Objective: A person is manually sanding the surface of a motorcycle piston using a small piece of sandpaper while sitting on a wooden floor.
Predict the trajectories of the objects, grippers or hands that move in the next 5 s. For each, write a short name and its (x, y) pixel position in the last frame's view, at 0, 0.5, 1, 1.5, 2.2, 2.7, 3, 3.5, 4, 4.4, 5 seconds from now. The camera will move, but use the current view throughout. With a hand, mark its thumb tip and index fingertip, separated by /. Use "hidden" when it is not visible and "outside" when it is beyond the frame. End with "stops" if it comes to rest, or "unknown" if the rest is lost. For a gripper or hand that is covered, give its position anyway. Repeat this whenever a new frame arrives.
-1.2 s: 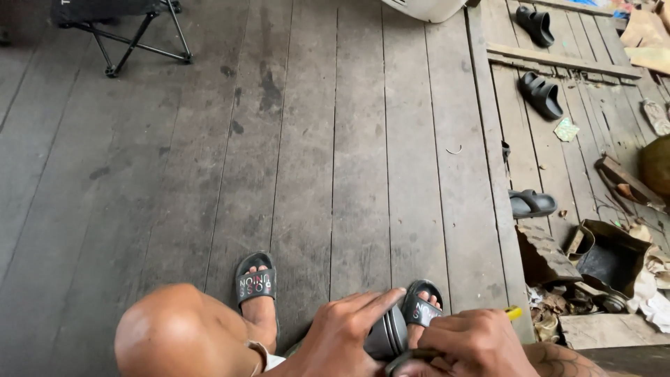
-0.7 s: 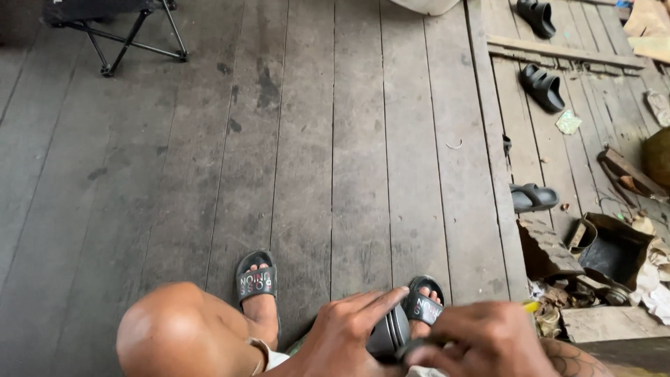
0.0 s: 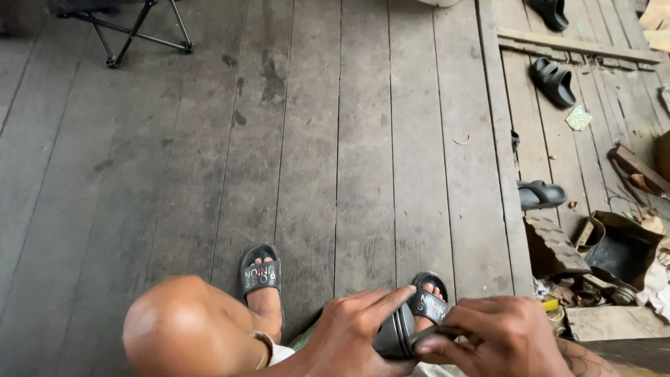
sandpaper wrapped on a yellow-handled tool: (434, 334) (431, 343) (420, 358) (420, 355) (423, 354) (431, 341) (421, 360) (426, 346) (427, 345) (426, 337) (423, 360)
left hand: (415, 341)/(410, 296) (416, 354)/(419, 299) (407, 349)/(415, 295) (411, 355)/(413, 291) (409, 351)/(415, 294) (410, 356)/(414, 294) (394, 346)/(411, 294) (404, 353)/(415, 296) (396, 345)/(414, 296) (395, 354)/(411, 293) (421, 368)/(420, 297)
right hand: (417, 350)/(442, 349) (416, 361)/(439, 359) (429, 351)/(438, 351) (411, 357)/(431, 353) (424, 352)/(439, 347) (413, 357)/(436, 356) (420, 360)/(431, 355) (425, 354)/(435, 345) (419, 355)/(435, 354) (416, 353)/(442, 348) (407, 361)/(443, 357)

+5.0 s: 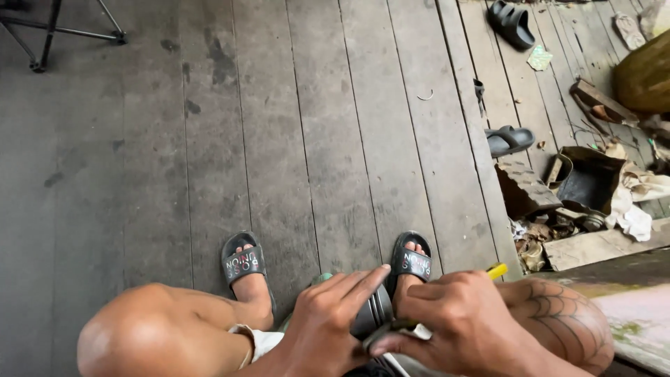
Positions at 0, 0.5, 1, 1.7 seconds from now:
grey motorcycle piston: (372, 312) (379, 313) (388, 310) (392, 306)
sandpaper wrapped on a yellow-handled tool: (396, 328) (406, 330) stops
left hand: (396, 336)/(386, 267) (389, 340)/(396, 268) (395, 337)/(408, 269) (409, 333)/(412, 265)
right hand: (381, 332)/(415, 321) (388, 333)/(433, 331) (391, 329)/(443, 328) (392, 332)/(444, 335)

